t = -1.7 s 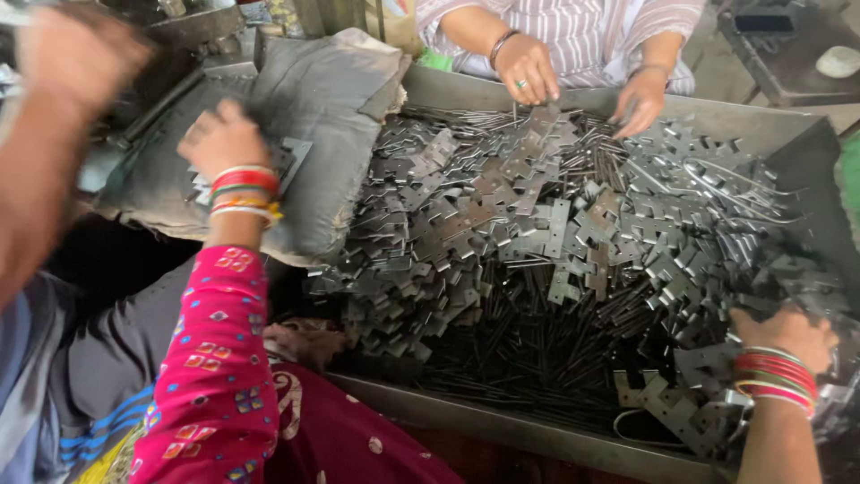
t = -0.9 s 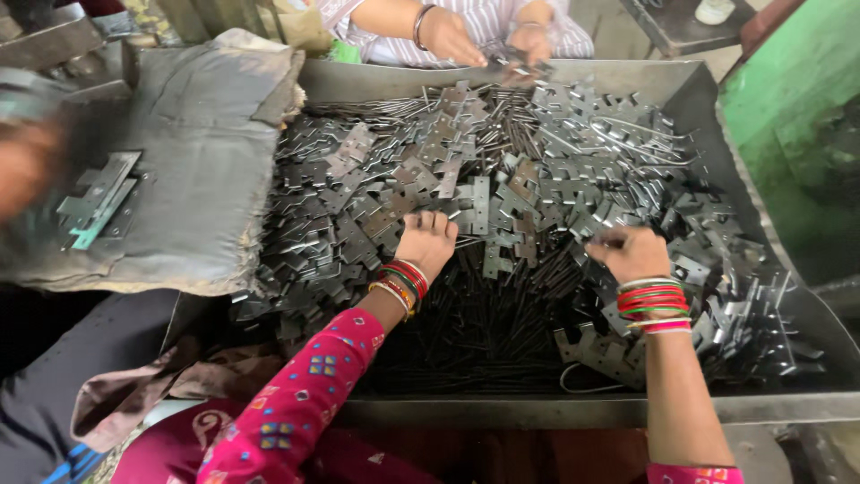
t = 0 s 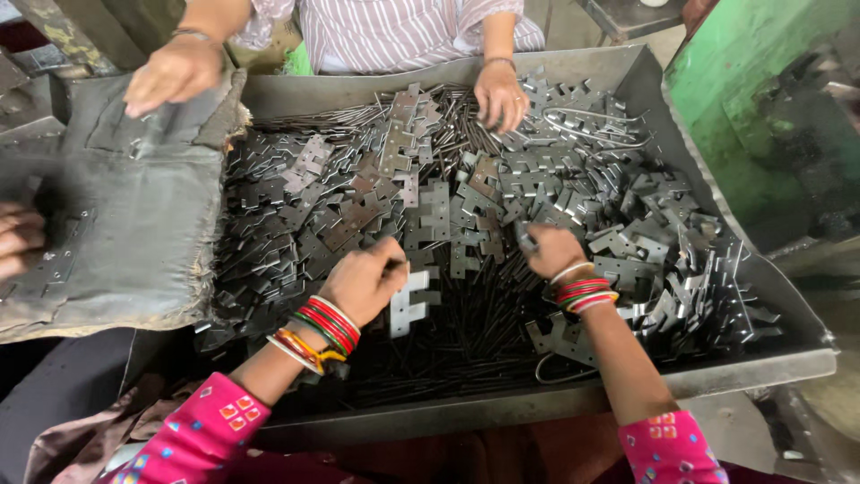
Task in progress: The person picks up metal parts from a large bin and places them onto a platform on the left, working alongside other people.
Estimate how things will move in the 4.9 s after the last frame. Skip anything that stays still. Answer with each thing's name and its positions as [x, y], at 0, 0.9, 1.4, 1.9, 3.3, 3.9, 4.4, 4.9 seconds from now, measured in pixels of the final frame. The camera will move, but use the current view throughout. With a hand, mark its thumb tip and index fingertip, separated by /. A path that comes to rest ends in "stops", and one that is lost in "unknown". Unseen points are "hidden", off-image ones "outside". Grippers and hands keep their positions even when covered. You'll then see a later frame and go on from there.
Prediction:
notched steel hinge leaf: [408, 298] [398, 259] [371, 218] [80, 202] hidden hidden hidden hidden
notched steel hinge leaf: [525, 239] [496, 258] hidden hidden hidden hidden hidden hidden
notched steel hinge leaf: hidden hidden hidden hidden [411, 257] [410, 256] [223, 166] [88, 241]
left hand: [406, 269]/[395, 260] [397, 236]/[406, 243] [354, 231]/[362, 210] [70, 207]/[60, 209] [395, 234]/[394, 235] [423, 255]/[416, 248] [223, 197]/[215, 181] [196, 185]/[180, 170]
right hand: [527, 242]/[522, 228] [492, 245]/[478, 236] [484, 252]/[515, 252] [572, 266]/[592, 250] [489, 271]/[471, 258] [467, 237]/[451, 243] [545, 280]/[568, 279] [570, 273]/[582, 269]

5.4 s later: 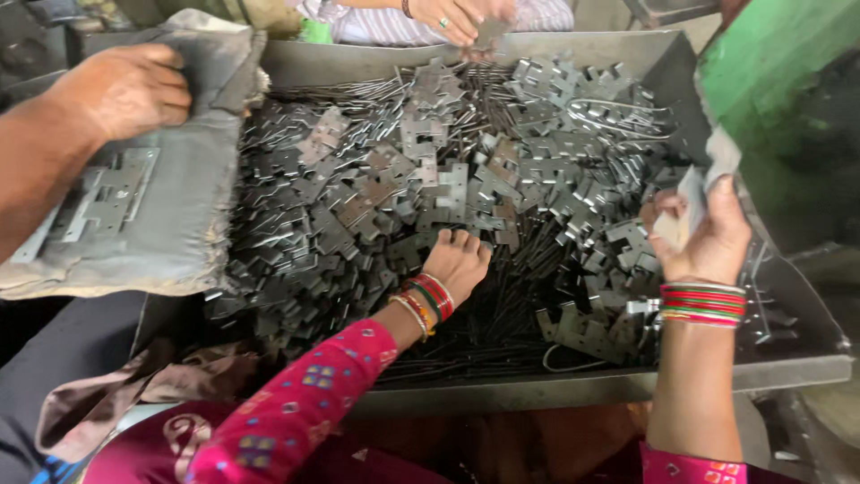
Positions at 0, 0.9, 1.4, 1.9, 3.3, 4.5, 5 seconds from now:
notched steel hinge leaf: hidden [412, 259] [400, 230] [354, 163] [95, 205] stops
notched steel hinge leaf: [688, 204] [490, 245] [522, 253] hidden hidden hidden hidden
notched steel hinge leaf: hidden hidden hidden hidden hidden [365, 189] [415, 236]
notched steel hinge leaf: hidden hidden hidden hidden [576, 235] [534, 243] hidden
left hand: [474, 263]/[476, 252] [396, 219]/[399, 231] [402, 221]/[408, 221] [343, 203]/[341, 178] [419, 258]/[418, 243] [354, 190]/[359, 176] [405, 258]/[401, 237]
right hand: [718, 182]/[695, 180] [490, 251]/[500, 250] [517, 236]/[504, 231] [529, 285]/[538, 278] [600, 202]/[592, 193] [537, 212]/[522, 210] [442, 271]/[433, 262]

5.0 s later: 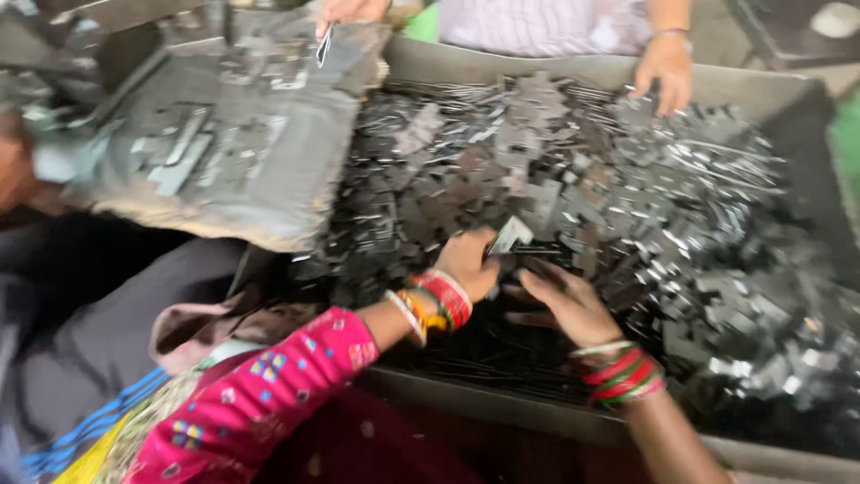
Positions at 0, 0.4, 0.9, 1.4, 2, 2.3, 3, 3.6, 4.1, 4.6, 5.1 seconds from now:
notched steel hinge leaf: [508, 238] [264, 103] [280, 147] [280, 147] [280, 147] [280, 147] hidden hidden hidden hidden hidden
notched steel hinge leaf: hidden hidden hidden hidden [519, 212] [482, 217] [517, 250] [346, 106] [290, 144] stops
notched steel hinge leaf: hidden [608, 360] [592, 309] [752, 275] [643, 260] [599, 254] [531, 249] hidden hidden hidden hidden
notched steel hinge leaf: hidden hidden hidden hidden hidden hidden hidden hidden [744, 227] [710, 218] [520, 248]
left hand: [494, 258]/[494, 236] [281, 110]/[277, 109] [454, 220]/[449, 212] [511, 237]/[510, 227] [498, 189]/[498, 191] [470, 180]/[468, 189] [499, 275]/[503, 247] [337, 128]/[333, 124] [430, 184]/[427, 163] [452, 214]/[459, 191] [465, 205]/[457, 200]
right hand: [531, 278]/[520, 267] [613, 339]/[616, 332] [598, 322]/[605, 317] [850, 236]/[760, 230] [551, 262]/[553, 250] [572, 261]/[579, 256] [526, 248]/[509, 238] [683, 283]/[727, 275] [750, 228]/[751, 213] [671, 232]/[671, 211] [513, 262]/[522, 253]

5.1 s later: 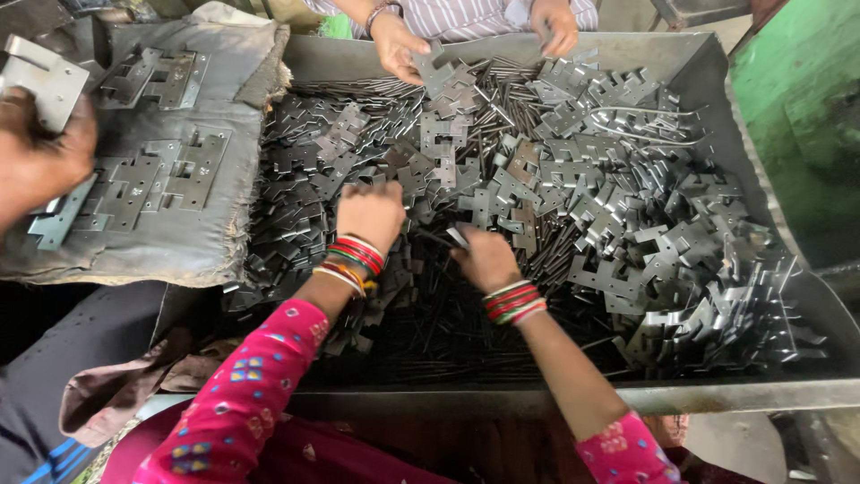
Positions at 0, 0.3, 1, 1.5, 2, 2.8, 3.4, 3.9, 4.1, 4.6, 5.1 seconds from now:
notched steel hinge leaf: [372, 183] [393, 172] [458, 224] [165, 92] [134, 153] hidden hidden hidden hidden hidden hidden
notched steel hinge leaf: [460, 238] [527, 242] hidden hidden hidden hidden hidden hidden hidden hidden hidden
notched steel hinge leaf: hidden hidden hidden hidden hidden hidden [427, 256] [446, 221] [451, 250] [391, 178] [344, 187]
notched steel hinge leaf: hidden hidden hidden hidden hidden [597, 221] [591, 216] [527, 244] [464, 258] [398, 166] [352, 174]
left hand: [396, 204]/[388, 199] [380, 152]/[388, 160] [441, 219]/[456, 216] [180, 128]/[163, 105] [219, 101]/[202, 85] [520, 240]/[525, 228] [436, 234]/[432, 215] [440, 238]/[443, 214] [450, 270]/[449, 244] [377, 185]/[383, 167] [336, 197]/[342, 179]
right hand: [454, 253]/[462, 242] [527, 212]/[504, 227] [504, 244]/[506, 243] [572, 293]/[586, 273] [574, 287]/[591, 272] [575, 231]/[578, 231] [565, 223]/[570, 213] [522, 229]/[509, 222] [471, 246]/[454, 244] [502, 239]/[514, 222] [503, 262]/[511, 246]

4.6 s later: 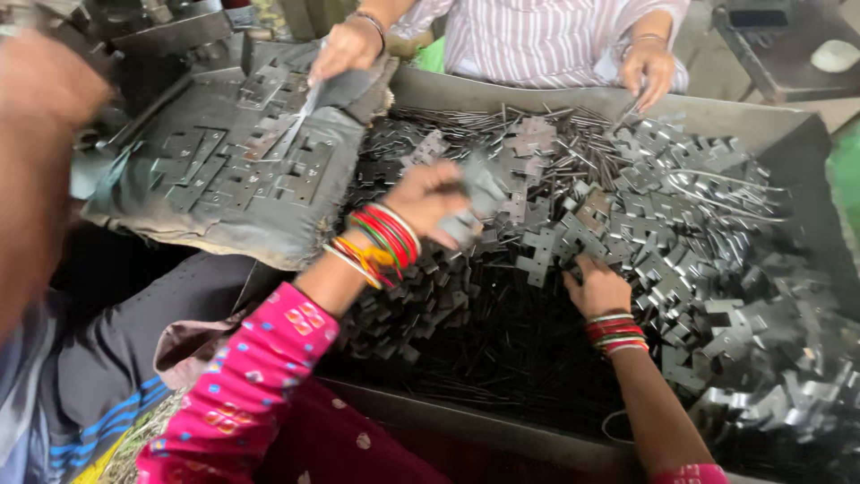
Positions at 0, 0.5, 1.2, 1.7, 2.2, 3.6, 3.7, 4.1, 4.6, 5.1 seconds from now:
notched steel hinge leaf: [473, 199] [428, 201] [356, 148] hidden hidden hidden hidden hidden hidden hidden
notched steel hinge leaf: [481, 188] [436, 189] hidden hidden hidden hidden hidden hidden hidden hidden
notched steel hinge leaf: hidden [575, 284] [622, 237] [693, 248] [710, 277] [678, 282] [624, 310] [550, 287] hidden hidden
notched steel hinge leaf: hidden hidden hidden hidden hidden [488, 209] [503, 242] [500, 264] [490, 240] [416, 167]
left hand: [460, 203]/[467, 188] [418, 208]/[426, 193] [349, 183]/[349, 173] [336, 177]/[322, 163] [524, 279]/[529, 269] [476, 194]/[494, 202] [501, 229]/[507, 225] [491, 271]/[493, 254] [473, 251]/[478, 240] [409, 198]/[411, 178]
right hand: [564, 275]/[579, 261] [564, 297]/[575, 283] [665, 244]/[665, 246] [690, 247]/[699, 235] [711, 261]/[698, 252] [689, 259]/[675, 262] [623, 278]/[611, 274] [533, 290]/[531, 288] [657, 328]/[671, 327] [619, 298]/[615, 300]

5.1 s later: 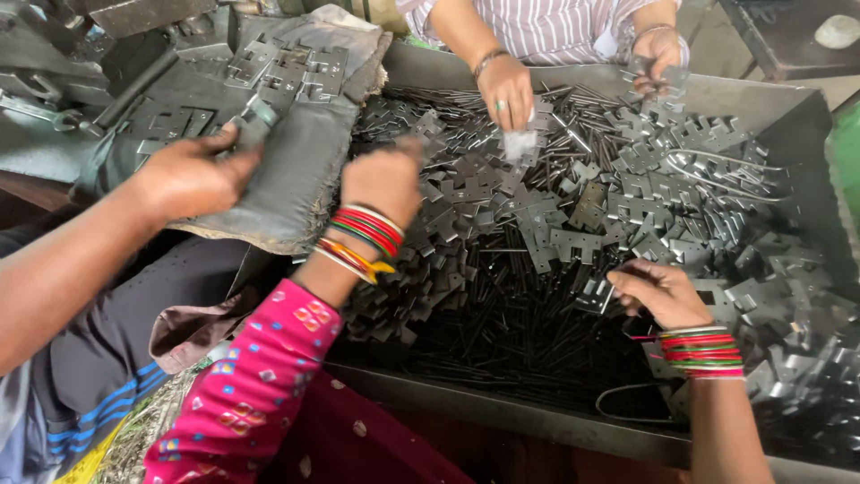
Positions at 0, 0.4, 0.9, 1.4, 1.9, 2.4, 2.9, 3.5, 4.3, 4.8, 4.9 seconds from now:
notched steel hinge leaf: [410, 145] [250, 129] [246, 161] [246, 161] [246, 161] [246, 161] [246, 161] [246, 161] hidden hidden hidden
notched steel hinge leaf: [595, 289] [618, 274] [761, 244] [613, 262] [597, 265] [716, 276] [543, 273] [589, 265] [491, 239] [581, 258] [565, 265]
notched steel hinge leaf: hidden hidden hidden hidden hidden [532, 242] [523, 261] [492, 245] [471, 214] [473, 217] [487, 235]
left hand: [403, 178]/[405, 157] [246, 143]/[240, 144] [497, 247]/[499, 234] [541, 254]/[547, 235] [509, 246]/[494, 235] [523, 245]/[511, 236] [515, 271]/[518, 260] [488, 239]/[498, 233] [465, 215]/[470, 209] [472, 208]/[480, 204] [488, 225]/[492, 222]
right hand: [615, 279]/[611, 281] [612, 266]/[611, 264] outside/[781, 228] [590, 265]/[617, 259] [592, 283]/[608, 276] [755, 246]/[733, 252] [551, 260]/[544, 261] [583, 259]/[577, 241] [507, 259]/[501, 230] [580, 239]/[565, 229] [571, 246]/[554, 238]

